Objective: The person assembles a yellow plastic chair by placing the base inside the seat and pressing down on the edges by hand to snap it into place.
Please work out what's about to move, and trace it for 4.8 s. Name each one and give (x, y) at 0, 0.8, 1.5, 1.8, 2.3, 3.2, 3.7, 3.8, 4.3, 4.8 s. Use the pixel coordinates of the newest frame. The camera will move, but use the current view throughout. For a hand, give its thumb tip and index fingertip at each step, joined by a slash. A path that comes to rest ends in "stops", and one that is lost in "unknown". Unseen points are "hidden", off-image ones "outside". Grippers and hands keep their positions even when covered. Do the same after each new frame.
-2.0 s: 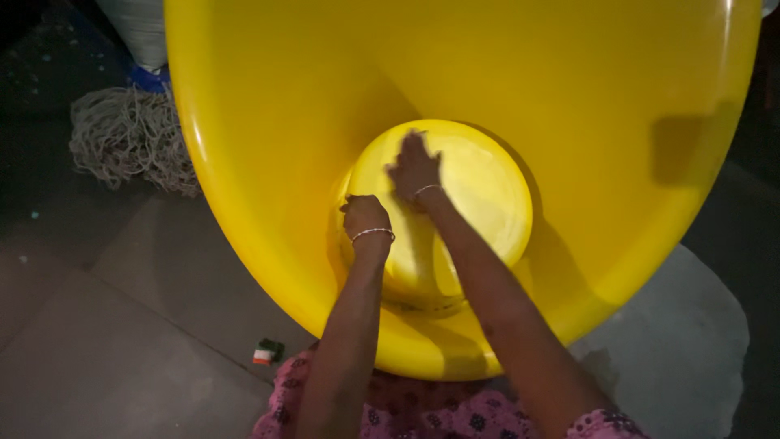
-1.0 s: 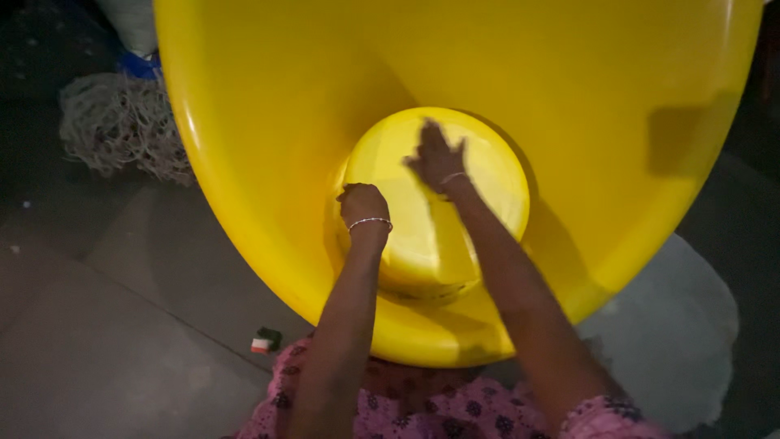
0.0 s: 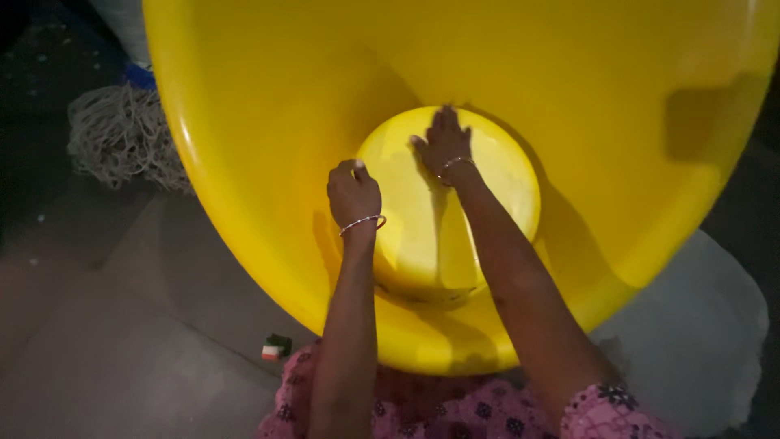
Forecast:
yellow plastic tub chair: (453, 132) (453, 150) (447, 133) (444, 131) (441, 128) (429, 126) (434, 122) (432, 128) (432, 140) (431, 137)
left hand: (358, 163)/(356, 165) (411, 185)/(397, 182) (418, 216)/(386, 179) (414, 219)/(375, 180) (400, 215)/(373, 180) (381, 212)/(367, 180) (412, 275)/(397, 250) (404, 269)/(390, 243) (441, 321)/(417, 315) (435, 318)/(416, 319)
right hand: (413, 137)/(438, 112) (444, 318)/(440, 259) (479, 242)/(514, 206) (449, 182)/(475, 164) (472, 208)/(498, 181) (464, 214)/(492, 186) (462, 268)/(461, 243) (471, 282)/(464, 260) (470, 321)/(469, 313) (470, 319)/(479, 322)

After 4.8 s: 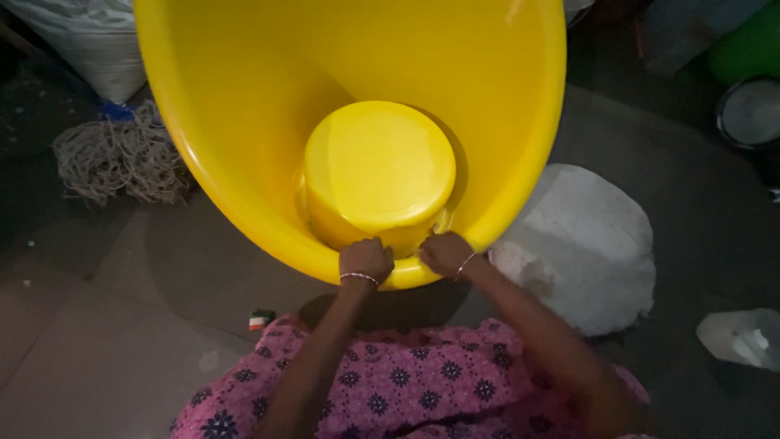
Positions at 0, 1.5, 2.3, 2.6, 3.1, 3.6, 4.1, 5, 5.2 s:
yellow plastic tub chair: (368, 107) (378, 109) (372, 110) (387, 107) (387, 109) (391, 105) (384, 107) (389, 101) (391, 99)
left hand: (389, 248)/(376, 254) (264, 210)/(227, 195) (239, 227)/(227, 215) (238, 209)/(255, 231) (227, 181)/(234, 175) (245, 190)/(216, 170) (246, 189)/(220, 164) (248, 100)/(174, 80) (247, 97)/(170, 60)
right hand: (423, 253)/(432, 257) (355, 254)/(363, 259) (278, 239)/(289, 229) (316, 264)/(314, 230) (333, 264)/(323, 237) (265, 159)/(268, 144) (270, 143)/(267, 138) (266, 214)/(278, 145) (273, 227)/(282, 154)

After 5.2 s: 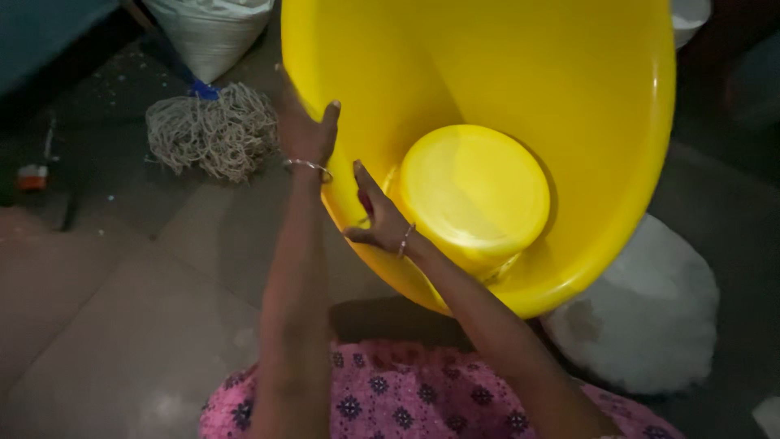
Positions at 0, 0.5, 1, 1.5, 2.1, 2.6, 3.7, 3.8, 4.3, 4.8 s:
yellow plastic tub chair: (478, 127) (467, 129) (464, 124) (458, 125) (456, 123) (457, 128) (459, 127) (458, 127) (459, 123) (456, 120)
left hand: (338, 108)/(275, 66) (342, 154)/(286, 124) (331, 154)/(288, 120) (332, 156)/(292, 120) (331, 157)/(292, 120) (328, 159)/(290, 121) (326, 161)/(293, 123) (328, 161)/(294, 123) (339, 158)/(294, 125) (333, 162)/(280, 145)
right hand: (341, 236)/(359, 166) (354, 113)/(351, 87) (356, 140)/(347, 116) (383, 210)/(368, 201) (376, 210)/(371, 196) (353, 146)/(360, 140) (358, 149)/(351, 155) (352, 137)/(342, 148) (373, 187)/(357, 201) (281, 139)/(333, 85)

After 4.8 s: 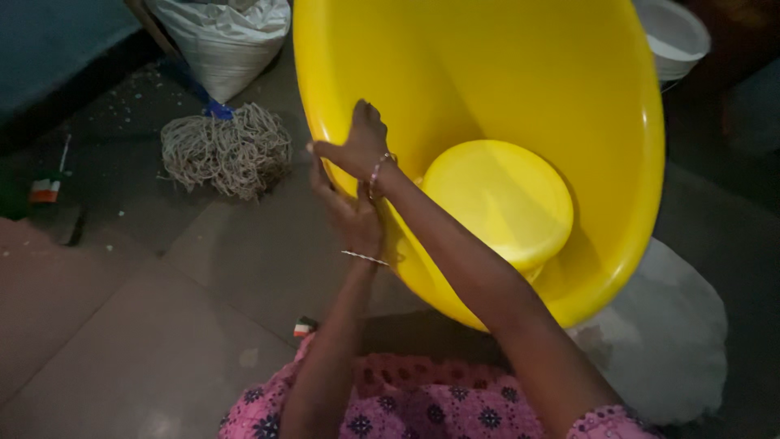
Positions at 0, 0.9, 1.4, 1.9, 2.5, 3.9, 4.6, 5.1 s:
yellow plastic tub chair: (483, 137) (479, 134) (472, 140) (463, 141) (462, 141) (471, 140) (467, 140) (466, 144)
left hand: (365, 171)/(316, 153) (333, 104)/(261, 71) (325, 116)/(277, 71) (320, 131)/(301, 73) (317, 129)/(305, 74) (319, 136)/(290, 79) (312, 137)/(291, 82) (311, 139)/(288, 82)
right hand: (313, 148)/(365, 100) (365, 235)/(386, 170) (362, 151)/(358, 122) (339, 122)/(332, 115) (345, 148)/(337, 130) (325, 82)/(316, 55) (338, 90)/(334, 73) (371, 143)/(364, 145)

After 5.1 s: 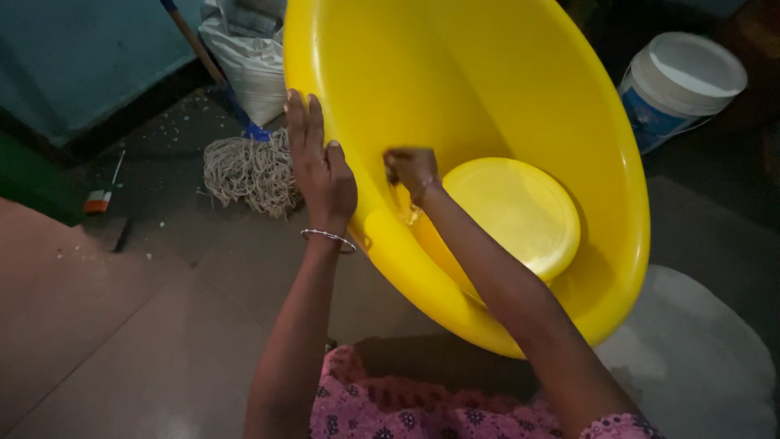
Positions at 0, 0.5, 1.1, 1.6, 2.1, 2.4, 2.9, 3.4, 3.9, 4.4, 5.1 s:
yellow plastic tub chair: (473, 154) (471, 155) (469, 146) (470, 149) (478, 157) (490, 164) (449, 138) (485, 143) (492, 158) (496, 159) (484, 154)
left hand: (330, 145)/(312, 95) (328, 145)/(312, 96) (340, 143)/(336, 110) (341, 141)/(345, 118) (350, 150)/(338, 117) (390, 191)/(366, 153) (482, 229)/(442, 189) (424, 204)/(395, 159) (371, 136)/(340, 78) (361, 117)/(319, 60) (360, 117)/(327, 65)
right hand: (389, 157)/(382, 159) (396, 179)/(395, 177) (392, 186)/(387, 181) (375, 155)/(369, 137) (368, 117)/(360, 103) (371, 93)/(363, 73) (399, 168)/(383, 154) (389, 147)/(377, 131) (395, 162)/(387, 154) (350, 80)/(340, 57) (364, 106)/(359, 87)

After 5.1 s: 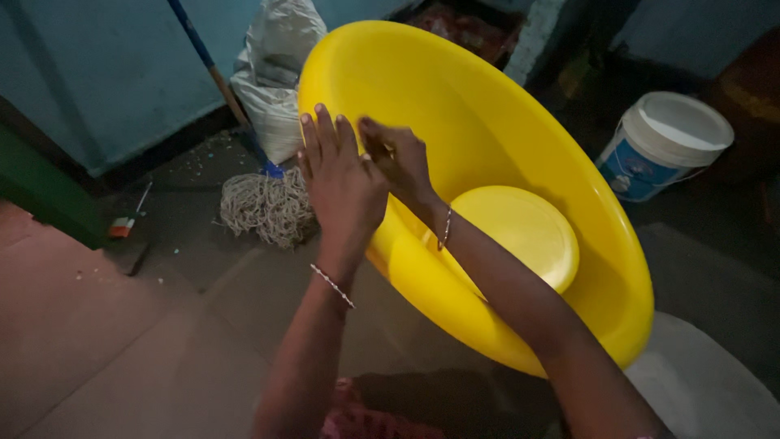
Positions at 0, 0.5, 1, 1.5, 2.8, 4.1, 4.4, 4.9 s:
yellow plastic tub chair: (478, 193) (488, 196) (491, 201) (484, 201) (488, 210) (480, 198) (487, 204) (492, 201)
left hand: (364, 158)/(337, 113) (365, 152)/(348, 112) (362, 153)/(349, 111) (353, 148)/(344, 110) (351, 141)/(347, 104) (358, 154)/(316, 121) (334, 90)/(321, 69) (332, 102)/(325, 69)
right hand: (369, 148)/(366, 132) (371, 145)/(366, 125) (404, 191)/(406, 199) (415, 241)/(418, 240) (441, 272)/(436, 282) (404, 274)/(399, 180) (414, 200)/(388, 204) (402, 161)/(400, 180)

